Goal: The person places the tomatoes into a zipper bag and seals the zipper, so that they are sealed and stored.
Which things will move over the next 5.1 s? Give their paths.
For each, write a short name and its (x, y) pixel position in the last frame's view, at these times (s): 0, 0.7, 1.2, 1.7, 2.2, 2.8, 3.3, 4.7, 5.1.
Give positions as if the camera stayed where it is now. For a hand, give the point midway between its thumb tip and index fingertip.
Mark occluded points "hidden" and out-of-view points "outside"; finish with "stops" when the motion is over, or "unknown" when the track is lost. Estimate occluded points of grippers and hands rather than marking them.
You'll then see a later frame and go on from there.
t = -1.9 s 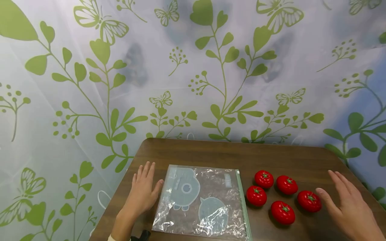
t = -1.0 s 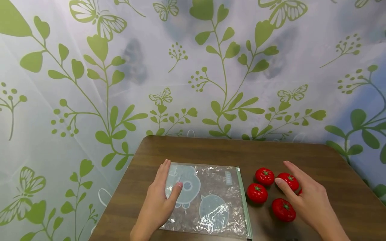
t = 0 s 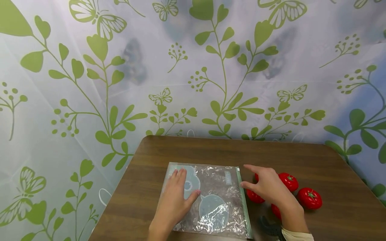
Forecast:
clear zipper bag with blue print: (203, 199) (203, 199) (202, 197) (199, 196) (196, 196) (194, 195) (192, 192) (190, 189) (191, 188)
left hand: (194, 182) (199, 195) (199, 196) (195, 195) (191, 194) (188, 196) (201, 187) (229, 205) (226, 206)
right hand: (245, 177) (241, 179) (241, 180) (242, 180) (238, 186) (231, 184) stops

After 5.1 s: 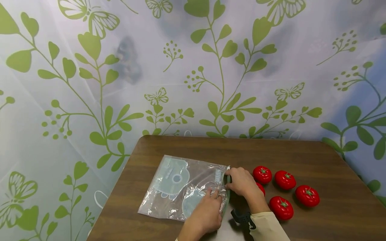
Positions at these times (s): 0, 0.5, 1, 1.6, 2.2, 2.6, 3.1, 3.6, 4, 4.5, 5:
left hand: (224, 207) (222, 201) (221, 200) stops
right hand: (228, 182) (227, 181) (233, 175) (259, 180) (289, 185) (310, 187) (328, 191) (323, 191) (321, 192) (318, 194) (315, 196)

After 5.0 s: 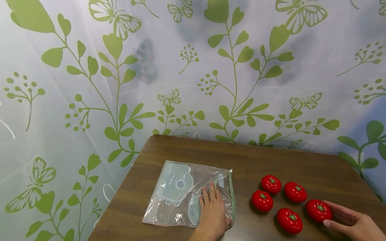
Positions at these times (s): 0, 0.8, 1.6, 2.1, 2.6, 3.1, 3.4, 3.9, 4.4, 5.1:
red tomato: (318, 212) (318, 212) (328, 215) (312, 211) (292, 207) (276, 202) (266, 195) (245, 189) (229, 192) (223, 197)
right hand: (328, 211) (327, 212) (338, 211) (321, 209) (302, 205) (286, 199) (273, 194) (252, 187) (235, 191) (228, 198)

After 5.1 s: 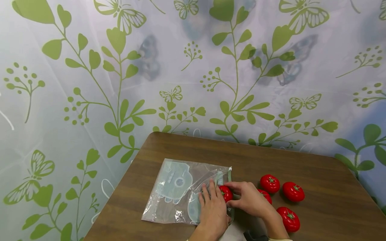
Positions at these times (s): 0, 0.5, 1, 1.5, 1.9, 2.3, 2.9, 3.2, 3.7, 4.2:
red tomato: (224, 194) (223, 194) (222, 193) (214, 192) (208, 191) (204, 192) stops
right hand: (228, 195) (226, 194) (225, 194) (222, 194) (218, 192) (215, 195) (228, 195) (240, 193) (259, 194) (275, 201)

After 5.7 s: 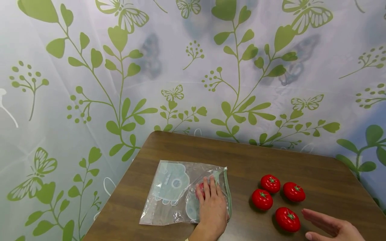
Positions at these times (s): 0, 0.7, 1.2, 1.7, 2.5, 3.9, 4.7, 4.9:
red tomato: (288, 220) (288, 220) (287, 219) (287, 219) (287, 215) (270, 196) (248, 191) (243, 193)
right hand: (307, 221) (300, 220) (297, 220) (295, 220) (295, 217) (279, 198) (255, 191) (250, 193)

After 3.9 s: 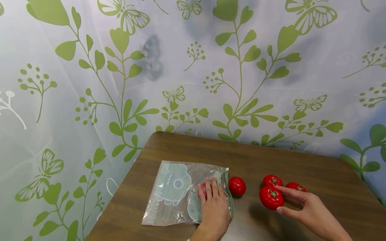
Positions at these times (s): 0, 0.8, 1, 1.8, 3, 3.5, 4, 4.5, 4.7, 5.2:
red tomato: (271, 197) (250, 193) (245, 195) (231, 199) (225, 199) (225, 198) (216, 196) (207, 193) stops
right hand: (281, 199) (257, 192) (252, 194) (237, 199) (227, 199) (230, 200) (226, 198) (222, 196) (219, 196) (226, 202)

